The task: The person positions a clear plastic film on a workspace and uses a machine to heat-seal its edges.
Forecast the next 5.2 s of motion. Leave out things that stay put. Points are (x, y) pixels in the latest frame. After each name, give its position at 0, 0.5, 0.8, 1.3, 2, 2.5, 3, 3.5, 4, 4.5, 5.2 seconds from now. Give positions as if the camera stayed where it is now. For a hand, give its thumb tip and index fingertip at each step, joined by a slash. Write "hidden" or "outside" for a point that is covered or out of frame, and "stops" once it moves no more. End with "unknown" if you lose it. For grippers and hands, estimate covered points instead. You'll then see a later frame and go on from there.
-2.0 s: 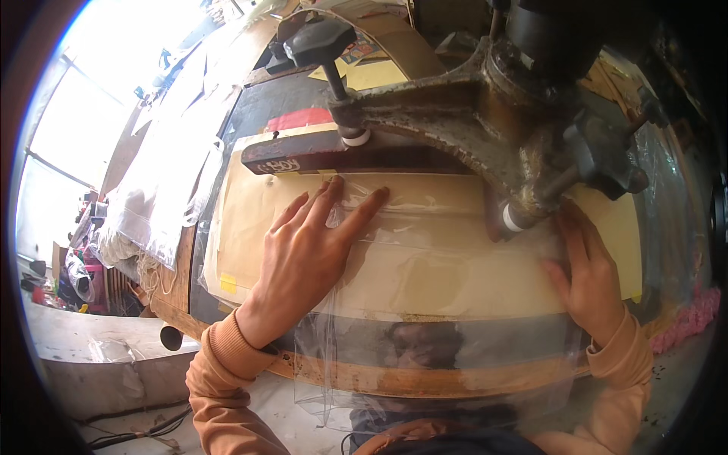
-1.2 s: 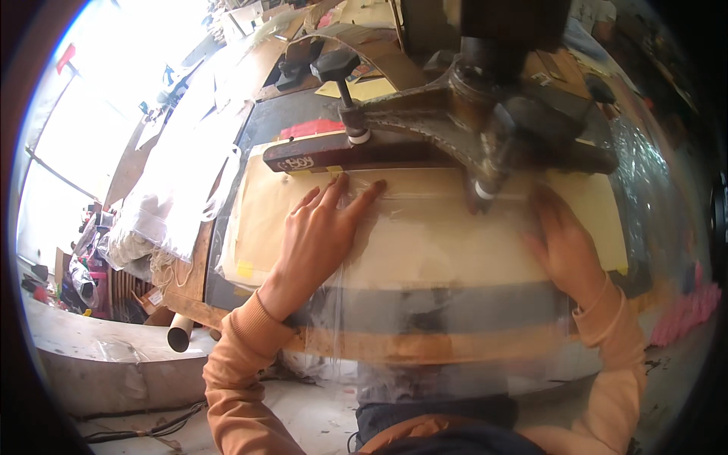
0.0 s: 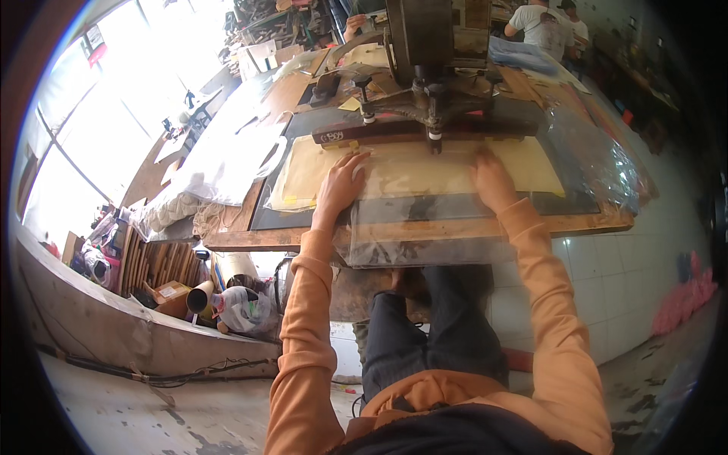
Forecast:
left hand: (363, 171)/(366, 152) (362, 170)/(367, 152) (362, 170)/(367, 152) (358, 166)/(361, 156) (359, 167)/(362, 158) (359, 167)/(361, 157) (359, 167)/(362, 158) (359, 167)/(362, 158) (359, 168)/(362, 158) (360, 171)/(363, 157) (363, 189)/(359, 167)

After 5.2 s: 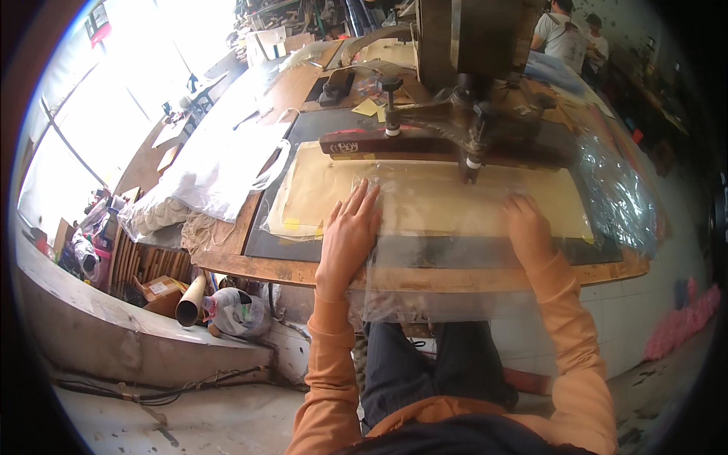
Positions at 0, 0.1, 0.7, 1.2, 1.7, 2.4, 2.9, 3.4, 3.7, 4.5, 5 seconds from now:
clear plastic film bag: (441, 243) (442, 246) (443, 249) (446, 245) (443, 246) (453, 263) (465, 257) (478, 258) (478, 259) (475, 267) (484, 262)
left hand: (377, 215)/(374, 187) (378, 217)/(375, 189) (383, 224)/(374, 185) stops
right hand: (505, 212)/(508, 200) (507, 214)/(510, 203) (504, 218)/(500, 192) (506, 221)/(499, 195) (509, 218)/(499, 193) (513, 215)/(504, 193) (520, 214)/(509, 195) (521, 218)/(511, 200) (523, 219)/(511, 201) (528, 236)/(521, 215) (532, 196)/(531, 185)

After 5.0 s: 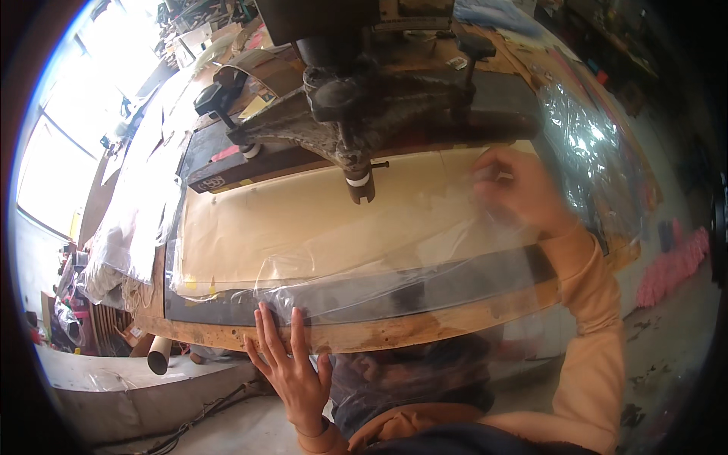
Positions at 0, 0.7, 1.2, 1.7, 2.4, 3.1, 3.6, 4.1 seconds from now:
clear plastic film bag: (407, 298) (414, 285) (407, 292) (411, 299) (397, 319) (387, 293) (389, 295) (386, 329)
left hand: (323, 349)/(294, 311) (321, 350)/(284, 311) (323, 346)/(288, 308) (316, 336)/(286, 298) (283, 311)/(264, 279) (258, 258)/(263, 232) (256, 249)/(261, 224) (258, 251)/(259, 225)
right hand: (475, 190)/(474, 173) (487, 181)/(503, 171) (499, 154)/(499, 158) (489, 223)/(478, 207) (494, 201)/(495, 228) (567, 311)/(577, 297) (522, 360)/(523, 359) (517, 323)/(518, 320)

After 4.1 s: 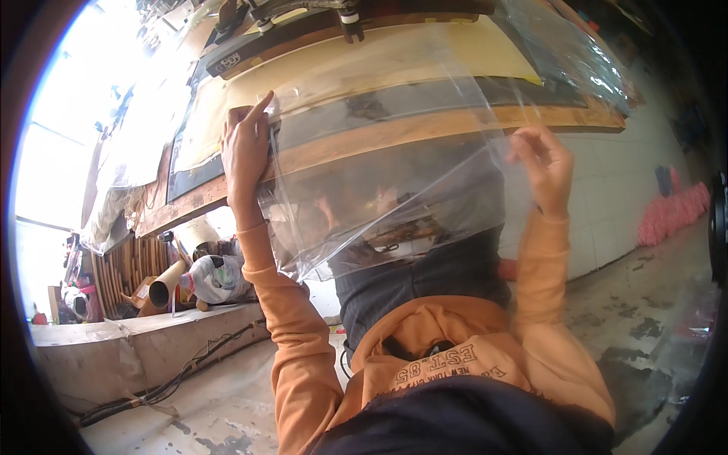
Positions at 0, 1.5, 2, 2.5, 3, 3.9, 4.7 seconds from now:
clear plastic film bag: (387, 159) (383, 238) (396, 237) (529, 145) hidden hidden hidden
clear plastic film bag: hidden hidden hidden hidden hidden (85, 175) (361, 106)
left hand: (264, 117)/(266, 96) (221, 198)/(217, 180) (228, 208)/(239, 196) (245, 203)/(226, 179) (171, 164)/(157, 160) (47, 255)/(48, 247) (372, 156)/(319, 135)
right hand: (512, 138)/(513, 143) (580, 109)/(571, 102) (585, 134)/(562, 97) (661, 138)/(657, 132) unknown

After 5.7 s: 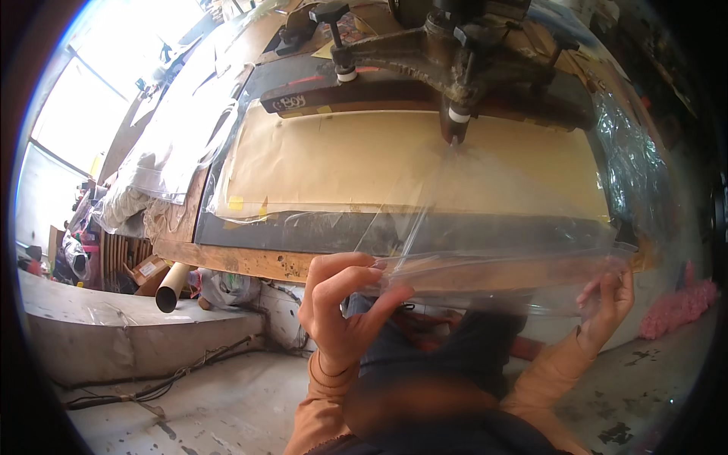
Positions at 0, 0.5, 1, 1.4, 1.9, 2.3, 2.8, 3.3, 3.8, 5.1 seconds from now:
clear plastic film bag: (489, 245) (488, 245) (489, 260) (490, 260) (473, 280) (448, 283) (446, 276) (453, 271) (455, 283) (450, 397)
left hand: (415, 286)/(366, 271) (408, 308)/(384, 311) (401, 339)/(383, 341) (409, 329)/(392, 327) (363, 336)/(353, 344) (374, 333)/(383, 370) (375, 331)/(386, 366) (446, 351)/(426, 331) (418, 331)/(407, 315) (414, 392)/(420, 385)
right hand: (608, 271)/(607, 256) (617, 289)/(619, 271) (618, 308)/(631, 290) (619, 303)/(631, 278) (638, 355)/(692, 347) (475, 380)/(475, 373) (469, 370)/(471, 365) (476, 334)/(486, 331) (494, 311)/(509, 309) (498, 390)/(518, 381)

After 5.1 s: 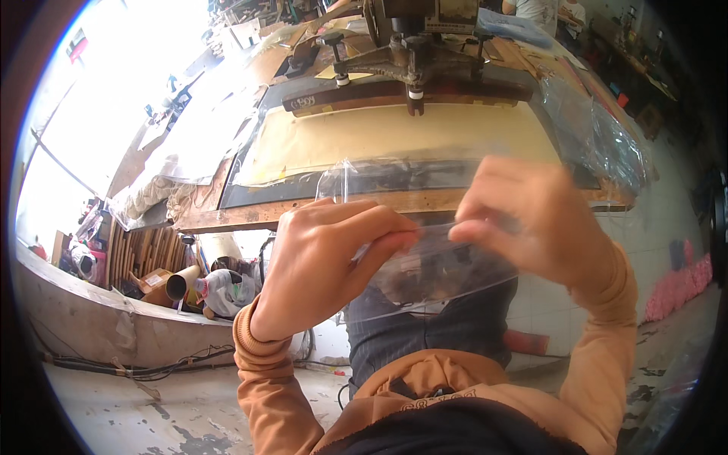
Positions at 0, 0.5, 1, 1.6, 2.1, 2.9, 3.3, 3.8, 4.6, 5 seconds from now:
clear plastic film bag: (427, 239) (432, 248) (428, 242) (401, 322) (427, 199) (414, 195) (415, 184) (416, 186) (406, 199) (404, 198)
left hand: (397, 238)/(401, 229) (297, 235)/(295, 236) (266, 238)/(271, 246) (227, 303)/(219, 299) (377, 137)/(367, 124) (373, 145)/(368, 149) (392, 183)/(389, 144) (387, 192)/(365, 142) (343, 163)/(332, 150) (349, 145)/(343, 153)
right hand: (465, 228)/(478, 217) (584, 192)/(591, 183) (556, 210)/(555, 176) (541, 272)/(539, 208) (501, 157)/(511, 120) (439, 186)/(429, 174) (452, 205)/(417, 172) (478, 196)/(474, 156) (396, 165)/(377, 150) (393, 174)/(373, 158)

